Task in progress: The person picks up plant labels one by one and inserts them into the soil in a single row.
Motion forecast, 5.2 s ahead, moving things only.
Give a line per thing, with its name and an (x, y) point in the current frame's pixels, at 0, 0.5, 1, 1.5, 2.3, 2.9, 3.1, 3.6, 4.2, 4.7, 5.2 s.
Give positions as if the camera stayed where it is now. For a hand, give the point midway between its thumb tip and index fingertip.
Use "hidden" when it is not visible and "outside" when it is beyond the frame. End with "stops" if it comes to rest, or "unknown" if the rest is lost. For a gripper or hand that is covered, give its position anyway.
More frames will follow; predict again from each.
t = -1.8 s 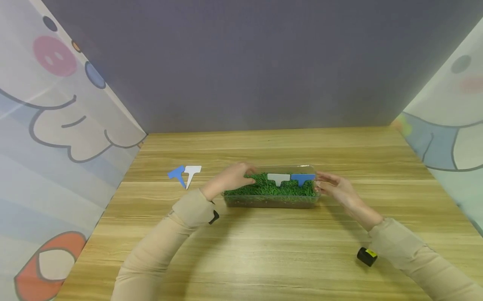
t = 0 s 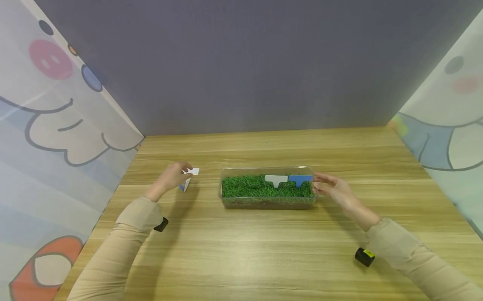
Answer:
blue T-shaped plant label: (181, 186) (181, 186) (181, 186) (176, 176) (176, 175) (176, 175) (176, 175) (175, 174) (174, 173) (175, 173) (181, 169)
left hand: (188, 173) (179, 175) (175, 174) (173, 175) (171, 177) (171, 177) (170, 177) (169, 176) (166, 168) (168, 168) (174, 163)

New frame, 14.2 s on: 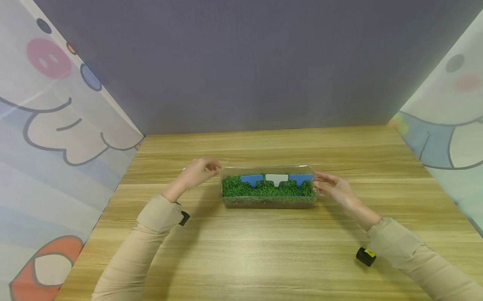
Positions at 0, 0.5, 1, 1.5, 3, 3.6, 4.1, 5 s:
left hand: (217, 170) (205, 171) (195, 170) (188, 171) (188, 175) (187, 176) (186, 172) (189, 165)

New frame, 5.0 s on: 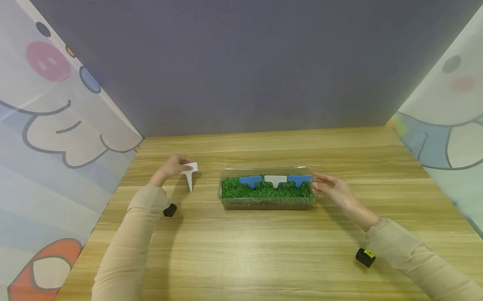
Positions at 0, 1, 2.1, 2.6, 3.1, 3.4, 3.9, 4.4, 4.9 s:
white T-shaped plant label: (189, 172) (199, 165) (217, 165) (225, 171) (228, 175) (229, 177) stops
left hand: (188, 167) (199, 159) (219, 160) (226, 168) (228, 172) (229, 175) (231, 176) stops

